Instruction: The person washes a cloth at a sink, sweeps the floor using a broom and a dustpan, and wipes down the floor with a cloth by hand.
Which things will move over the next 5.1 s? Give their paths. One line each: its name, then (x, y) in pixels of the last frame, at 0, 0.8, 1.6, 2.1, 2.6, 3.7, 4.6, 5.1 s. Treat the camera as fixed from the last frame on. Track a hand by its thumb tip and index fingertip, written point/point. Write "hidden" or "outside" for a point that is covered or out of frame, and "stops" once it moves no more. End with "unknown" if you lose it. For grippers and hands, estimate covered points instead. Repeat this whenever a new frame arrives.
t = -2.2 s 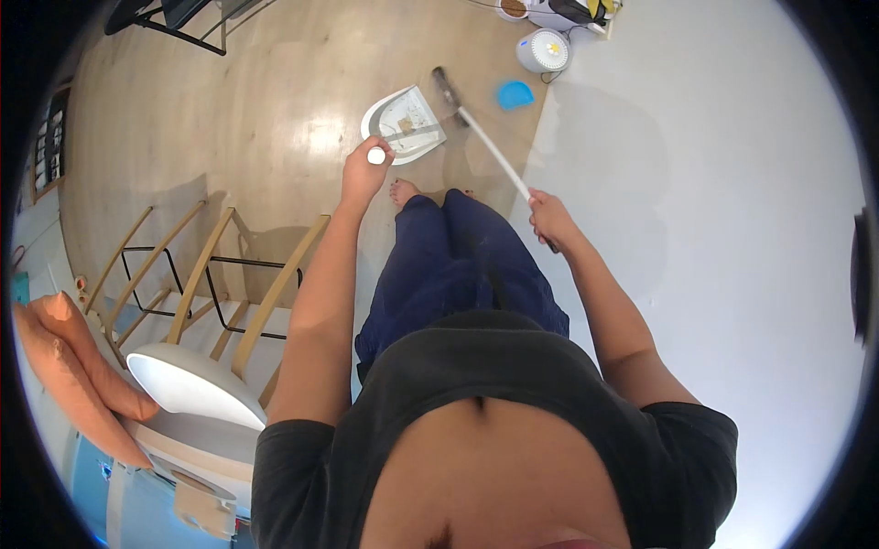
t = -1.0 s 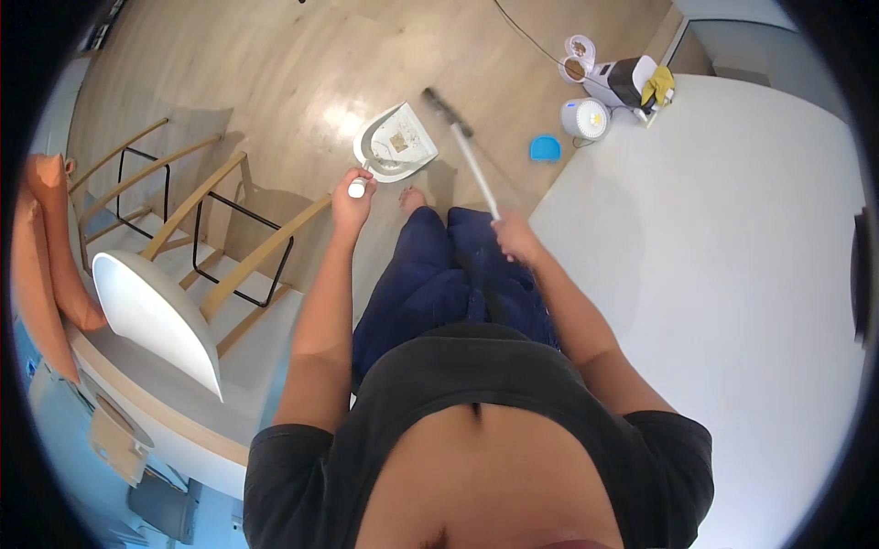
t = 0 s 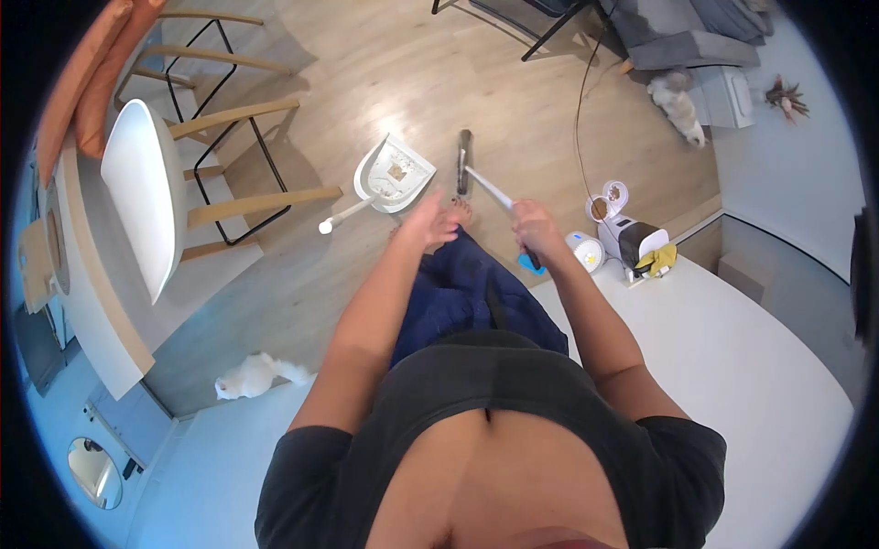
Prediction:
broom with white handle and dark head: (488, 188) (492, 129) (448, 116) (446, 108) (510, 81) (450, 150) (405, 192) (490, 172)
white long-handled dustpan: (391, 176) (391, 176) (391, 176) (391, 176) (391, 176) (390, 173) (368, 198) (377, 212)
left hand: (440, 188)/(440, 205) (489, 129)/(494, 137) (459, 115)/(462, 121) (464, 117)/(466, 121) (398, 189)/(392, 198) (350, 205)/(349, 208) (341, 236)/(342, 241) (341, 257)/(340, 259)
right hand: (517, 204)/(511, 216) (541, 196)/(530, 188) (505, 183)/(499, 180) (494, 173)/(485, 173) (524, 115)/(527, 103) (481, 196)/(483, 186) (456, 214)/(452, 203) (498, 208)/(500, 205)

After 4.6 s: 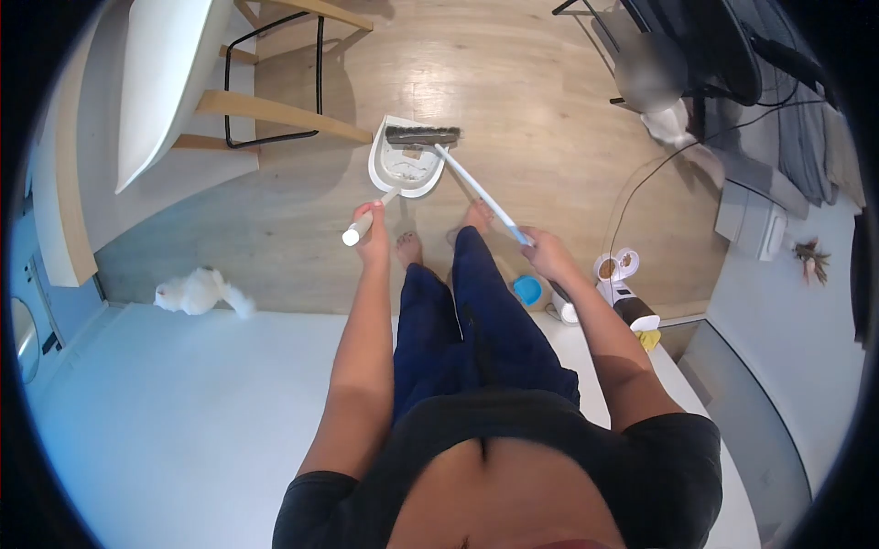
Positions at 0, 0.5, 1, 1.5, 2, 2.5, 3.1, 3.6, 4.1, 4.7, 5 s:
broom with white handle and dark head: (474, 188) (563, 208) (494, 264) (449, 284) (487, 308) (535, 294) (534, 227) outside hidden hidden hidden
white long-handled dustpan: (405, 162) (410, 185) (401, 199) (397, 204) (408, 210) (467, 168) (482, 102) outside hidden hidden outside
left hand: (376, 203)/(372, 207) (365, 227)/(360, 228) (357, 248)/(338, 223) (366, 249)/(361, 238) (333, 286)/(330, 281) (411, 294)/(402, 292) (540, 222)/(488, 173) outside unknown
right hand: (522, 241)/(519, 225) (553, 248)/(554, 244) (492, 309)/(496, 299) (465, 331)/(466, 322) (499, 344)/(488, 333) (553, 260)/(532, 267) (542, 184)/(505, 206) unknown

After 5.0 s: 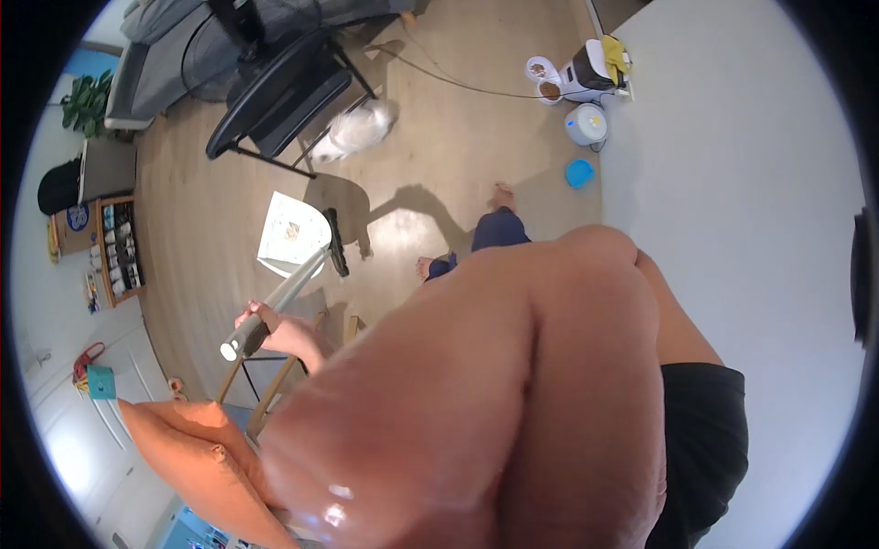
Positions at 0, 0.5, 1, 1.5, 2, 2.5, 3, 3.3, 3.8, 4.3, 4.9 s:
broom with white handle and dark head: (295, 288) (336, 292) (373, 262) (382, 250) (362, 283) (368, 268) (378, 302) (380, 299) (384, 298) (344, 300) (344, 300)
white long-handled dustpan: (293, 240) (346, 239) (381, 214) (386, 194) (359, 223) (357, 223) (357, 244) (359, 269) (354, 290) stops
yellow cloth with dark trim: (615, 56) (615, 56) (599, 68) (612, 59) (594, 19) (410, 103) (401, 137) (386, 156) (358, 205) (321, 182) (264, 199)
left hand: (278, 300)/(272, 308) (361, 248)/(355, 256) (404, 185)/(402, 190) (415, 181)/(409, 186) (357, 279)/(344, 281) (351, 288)/(339, 291) (337, 358)/(336, 367) (336, 364)/(336, 371) (338, 364)/(351, 373) (317, 304)/(334, 302) (215, 254)/(222, 254)
right hand: (637, 539)/(583, 536) (602, 73)/(604, 72) (593, 64)/(597, 63) (639, 42)/(637, 40) (610, 12)/(605, 8) (441, 84)/(431, 83) (382, 174)/(379, 171) (369, 206)/(366, 199) (325, 242)/(322, 236) (256, 203)/(257, 201) (221, 205)/(227, 203)

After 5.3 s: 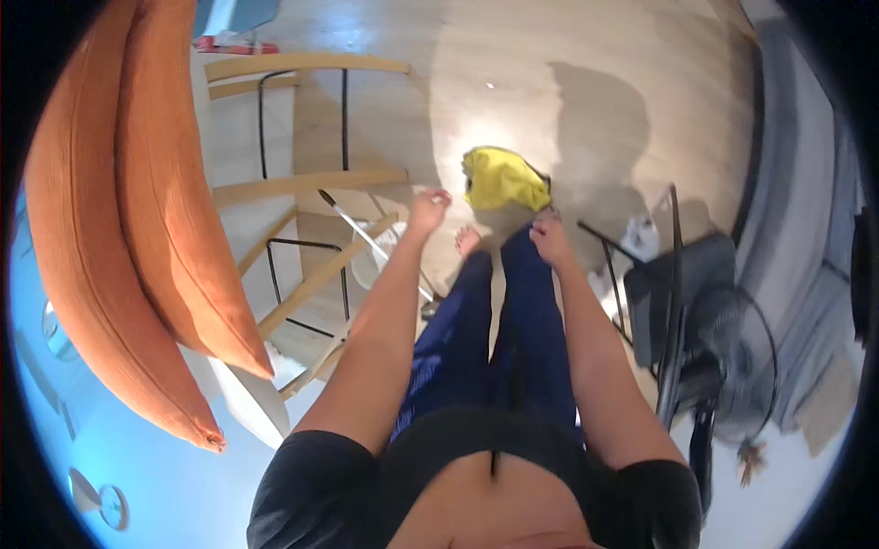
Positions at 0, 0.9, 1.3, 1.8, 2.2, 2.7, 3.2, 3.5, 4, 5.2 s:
yellow cloth with dark trim: (504, 180) (507, 174) (524, 124) (493, 109) (464, 94) (470, 101) (454, 50) (450, 51) (448, 46) (404, 26)
left hand: (449, 199)/(447, 195) (493, 147)/(493, 144) (498, 158)/(503, 150) (427, 115)/(433, 119) (412, 93)/(398, 82) (448, 87)/(428, 79) (449, 50)/(432, 38) (445, 51)/(428, 40) (441, 47)/(422, 39) (403, 43)/(384, 54)
right hand: (533, 229)/(535, 222) (528, 177)/(530, 178) (546, 131)/(544, 128) (553, 89)/(547, 89) (497, 59)/(495, 51) (481, 72)/(493, 55) (458, 36)/(461, 17) unknown

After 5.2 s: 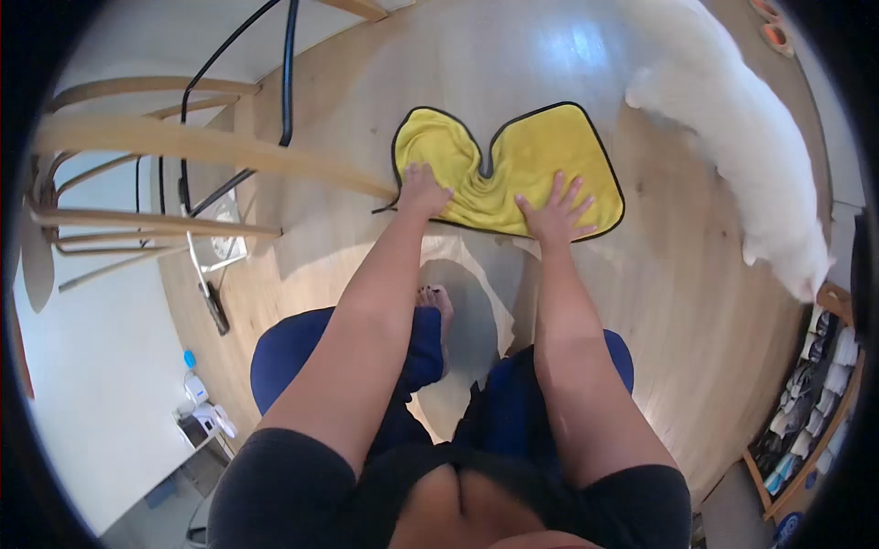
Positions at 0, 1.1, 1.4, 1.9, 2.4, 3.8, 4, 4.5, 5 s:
yellow cloth with dark trim: (497, 181) (485, 118) (493, 104) (512, 83) (534, 90) (485, 17) (482, 18) (468, 25) (493, 50)
left hand: (452, 192)/(429, 163) (463, 107)/(426, 79) (465, 97)/(424, 75) (469, 92)/(428, 76) (501, 108)/(461, 97) (488, 41)/(456, 23) unknown
right hand: (521, 199)/(564, 175) (510, 131)/(552, 120) (525, 97)/(572, 96) (529, 75)/(557, 61) unknown

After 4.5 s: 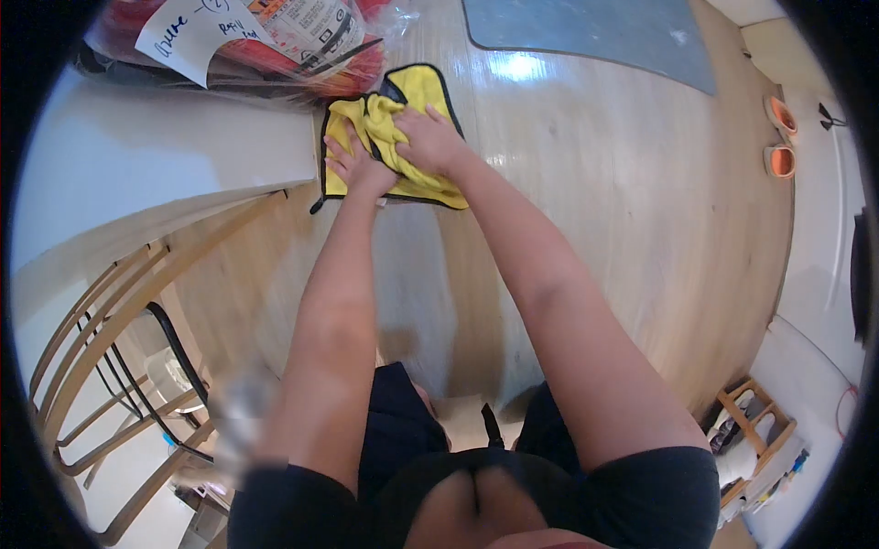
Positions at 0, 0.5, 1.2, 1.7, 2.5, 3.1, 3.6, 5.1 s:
yellow cloth with dark trim: (393, 140) (430, 206) (402, 148) (500, 140) (509, 168) (434, 309) (377, 230) (414, 56)
left hand: (409, 161)/(372, 121) (400, 218)/(397, 199) (385, 139)/(355, 135) (470, 150)/(445, 123) (506, 198)/(475, 151) (436, 323)/(405, 321) (349, 209)/(323, 200) (430, 110)/(381, 96)
right hand: (399, 148)/(395, 122) (455, 190)/(467, 174) (419, 158)/(430, 118) (546, 135)/(559, 107) (535, 171)/(532, 136) (461, 308)/(450, 284) (416, 234)/(405, 214) (422, 47)/(410, 30)

